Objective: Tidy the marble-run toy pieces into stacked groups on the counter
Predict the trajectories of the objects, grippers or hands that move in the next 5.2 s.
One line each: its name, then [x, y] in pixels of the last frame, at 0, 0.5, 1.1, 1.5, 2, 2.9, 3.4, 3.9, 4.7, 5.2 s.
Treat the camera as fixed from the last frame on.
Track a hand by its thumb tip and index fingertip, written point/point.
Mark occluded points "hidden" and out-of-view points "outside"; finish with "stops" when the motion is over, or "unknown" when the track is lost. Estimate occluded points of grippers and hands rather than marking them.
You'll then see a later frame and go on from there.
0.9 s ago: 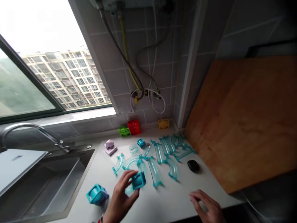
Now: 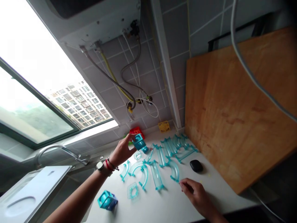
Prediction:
teal cube block: [139, 142] [137, 148] [145, 169] outside [156, 222] [140, 210] [155, 211] [152, 221] [141, 218] [155, 205]
left hand: [138, 147]/[136, 140] [136, 155]/[134, 142] [144, 173]/[145, 164] outside/[172, 213] outside/[156, 215] [141, 222]/[142, 205] [157, 222]/[151, 202] [136, 219]/[137, 210] [133, 219]/[135, 220] [156, 222]/[154, 209]
right hand: [181, 185]/[179, 189] [180, 187]/[179, 190] [179, 188]/[178, 189] [179, 189]/[179, 191] [177, 191]/[179, 193] [181, 191]/[181, 192] [179, 191]/[181, 191] [176, 195]/[180, 194] [141, 153]/[142, 148] [138, 150]/[140, 146]

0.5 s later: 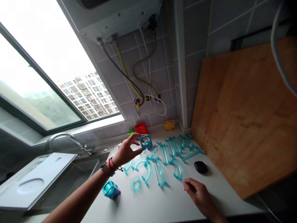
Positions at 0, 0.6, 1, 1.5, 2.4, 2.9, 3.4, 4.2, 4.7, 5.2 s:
teal cube block: [146, 142] [152, 163] [172, 218] [159, 214] [144, 201] [158, 204] [155, 212] [144, 208] [157, 198] [155, 201]
teal cube block: [148, 146] [148, 146] [148, 146] [148, 146] [148, 146] [148, 146] [148, 146] [147, 146] [150, 143] [182, 193]
left hand: [144, 149]/[142, 136] [151, 167]/[152, 158] [170, 218]/[175, 208] [158, 219]/[158, 208] [145, 212]/[146, 197] [159, 214]/[154, 196] [139, 208]/[141, 201] [138, 208]/[140, 210] [158, 214]/[158, 202] [159, 210]/[155, 191]
right hand: [183, 185]/[182, 187] [183, 185]/[181, 186] [183, 186]/[182, 188] [180, 188]/[181, 190] [184, 188]/[184, 189] [183, 188]/[184, 189] [180, 191]/[183, 191] [146, 148]/[147, 144] [143, 145]/[145, 142] [177, 200]/[171, 191]

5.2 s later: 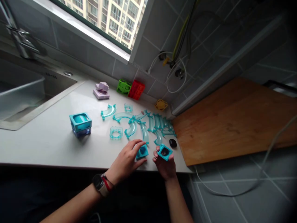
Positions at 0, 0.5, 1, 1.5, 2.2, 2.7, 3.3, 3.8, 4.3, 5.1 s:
teal cube block: [165, 152] [165, 150] [158, 153] [155, 151] [149, 153] [148, 152] [154, 155] stops
teal cube block: [80, 121] [80, 121] [80, 121] [80, 121] [80, 121] [80, 121] [80, 122] [119, 196] [160, 174] [169, 151]
dark blue cube block: [83, 131] [83, 131] [83, 131] [83, 131] [83, 131] [83, 131] [84, 131] [98, 157] [116, 190] [90, 135]
left hand: [146, 159]/[148, 144] [143, 155]/[146, 142] [139, 154]/[147, 147] [138, 155]/[147, 147] [147, 161]/[147, 148] [146, 161]/[144, 148] [94, 134]/[81, 119] [116, 205]/[112, 178] [125, 206]/[122, 170] [147, 168]/[153, 155]
right hand: [172, 154]/[160, 149] [173, 146]/[161, 149] [165, 153]/[156, 151] [160, 151]/[154, 153] [148, 159]/[145, 151] [153, 154]/[151, 153] [158, 155]/[154, 154] [144, 198]/[145, 176] [170, 177]/[162, 163] [167, 152]/[168, 147]

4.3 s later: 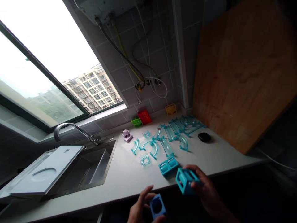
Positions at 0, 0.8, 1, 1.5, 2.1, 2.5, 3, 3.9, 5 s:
teal cube block: [187, 181] [195, 150] [194, 150] [191, 153] [187, 157] [188, 156] [187, 157] [187, 158] [183, 161]
dark blue cube block: [158, 207] [129, 170] stops
left hand: [162, 218]/[151, 188] [171, 179]/[169, 165] [175, 172]/[171, 157] [169, 170]/[167, 158] [176, 172]/[173, 160] [177, 171]/[173, 159] [175, 174]/[171, 161] stops
right hand: [190, 182]/[184, 168] [188, 154]/[190, 148] [188, 155]/[190, 146] [187, 161]/[188, 154] [185, 168]/[186, 159] [185, 165]/[186, 158] [186, 165]/[184, 156] [185, 165]/[184, 157] [183, 171]/[182, 162]

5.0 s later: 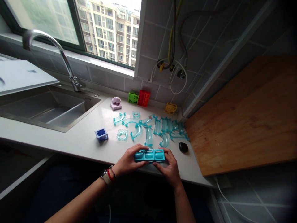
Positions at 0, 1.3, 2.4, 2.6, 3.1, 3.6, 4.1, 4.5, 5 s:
teal cube block: [140, 155] [140, 159] [145, 151] [146, 151] [150, 152] [157, 145] [141, 154] [131, 144] [138, 145]
teal cube block: [149, 155] [150, 159] [154, 156] [155, 156] [160, 156] [164, 151] [151, 152] [139, 137] [142, 138]
teal cube block: [159, 155] [160, 161] [164, 161] [165, 160] [168, 158] [171, 157] [161, 149] [148, 129] [148, 129]
left hand: [147, 162]/[150, 150] [143, 152]/[149, 153] [146, 156]/[147, 143] [147, 158]/[147, 144] [146, 161]/[147, 146] [143, 152]/[145, 144] [145, 156]/[149, 144] [137, 144]/[146, 138] [145, 144]/[144, 137]
right hand: [154, 163]/[157, 156] [153, 167]/[155, 154] [157, 164]/[160, 155] [159, 161]/[161, 153] [165, 152]/[163, 148] [173, 149]/[169, 148] [158, 151]/[159, 141] [143, 137]/[147, 116] [150, 131]/[154, 124]

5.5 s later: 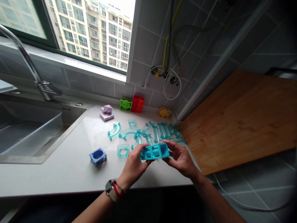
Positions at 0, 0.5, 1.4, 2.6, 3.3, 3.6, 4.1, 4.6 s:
teal cube block: [147, 153] [147, 156] [149, 161] [144, 111] [143, 111] [144, 112] stops
teal cube block: [155, 152] [156, 153] [157, 157] [145, 107] [145, 108] [145, 109] [147, 107] [147, 107]
teal cube block: [164, 150] [167, 149] [166, 152] [147, 103] stops
left hand: [152, 159]/[151, 146] [156, 163]/[154, 147] [158, 169]/[156, 151] [150, 161]/[153, 160] [151, 162]/[154, 161] [151, 162]/[154, 161] [151, 160]/[154, 161] [151, 157]/[153, 159]
right hand: [163, 159]/[163, 142] [168, 160]/[168, 143] [166, 164]/[166, 145] [146, 103]/[146, 101] [139, 104]/[139, 95] [141, 104]/[136, 98] [149, 99]/[150, 98] [166, 144]/[171, 151]

